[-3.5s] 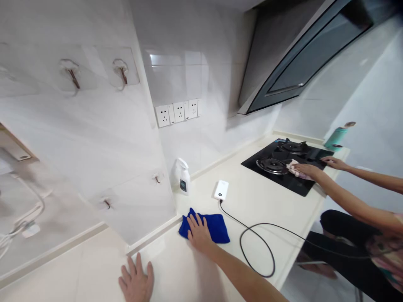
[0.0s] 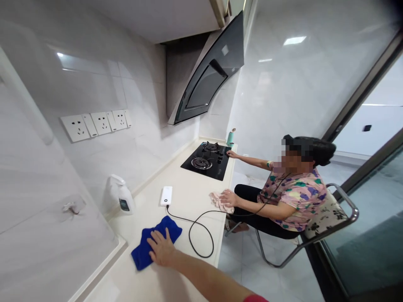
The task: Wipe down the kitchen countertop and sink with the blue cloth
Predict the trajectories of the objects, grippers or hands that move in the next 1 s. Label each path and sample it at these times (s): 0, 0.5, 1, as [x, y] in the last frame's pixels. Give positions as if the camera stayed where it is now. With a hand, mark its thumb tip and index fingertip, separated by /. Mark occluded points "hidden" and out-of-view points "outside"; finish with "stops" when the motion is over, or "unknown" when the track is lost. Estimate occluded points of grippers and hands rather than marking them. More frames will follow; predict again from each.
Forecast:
blue cloth: [156, 242] [152, 258] outside
right hand: [148, 254]/[147, 239] [143, 276]/[142, 256] outside

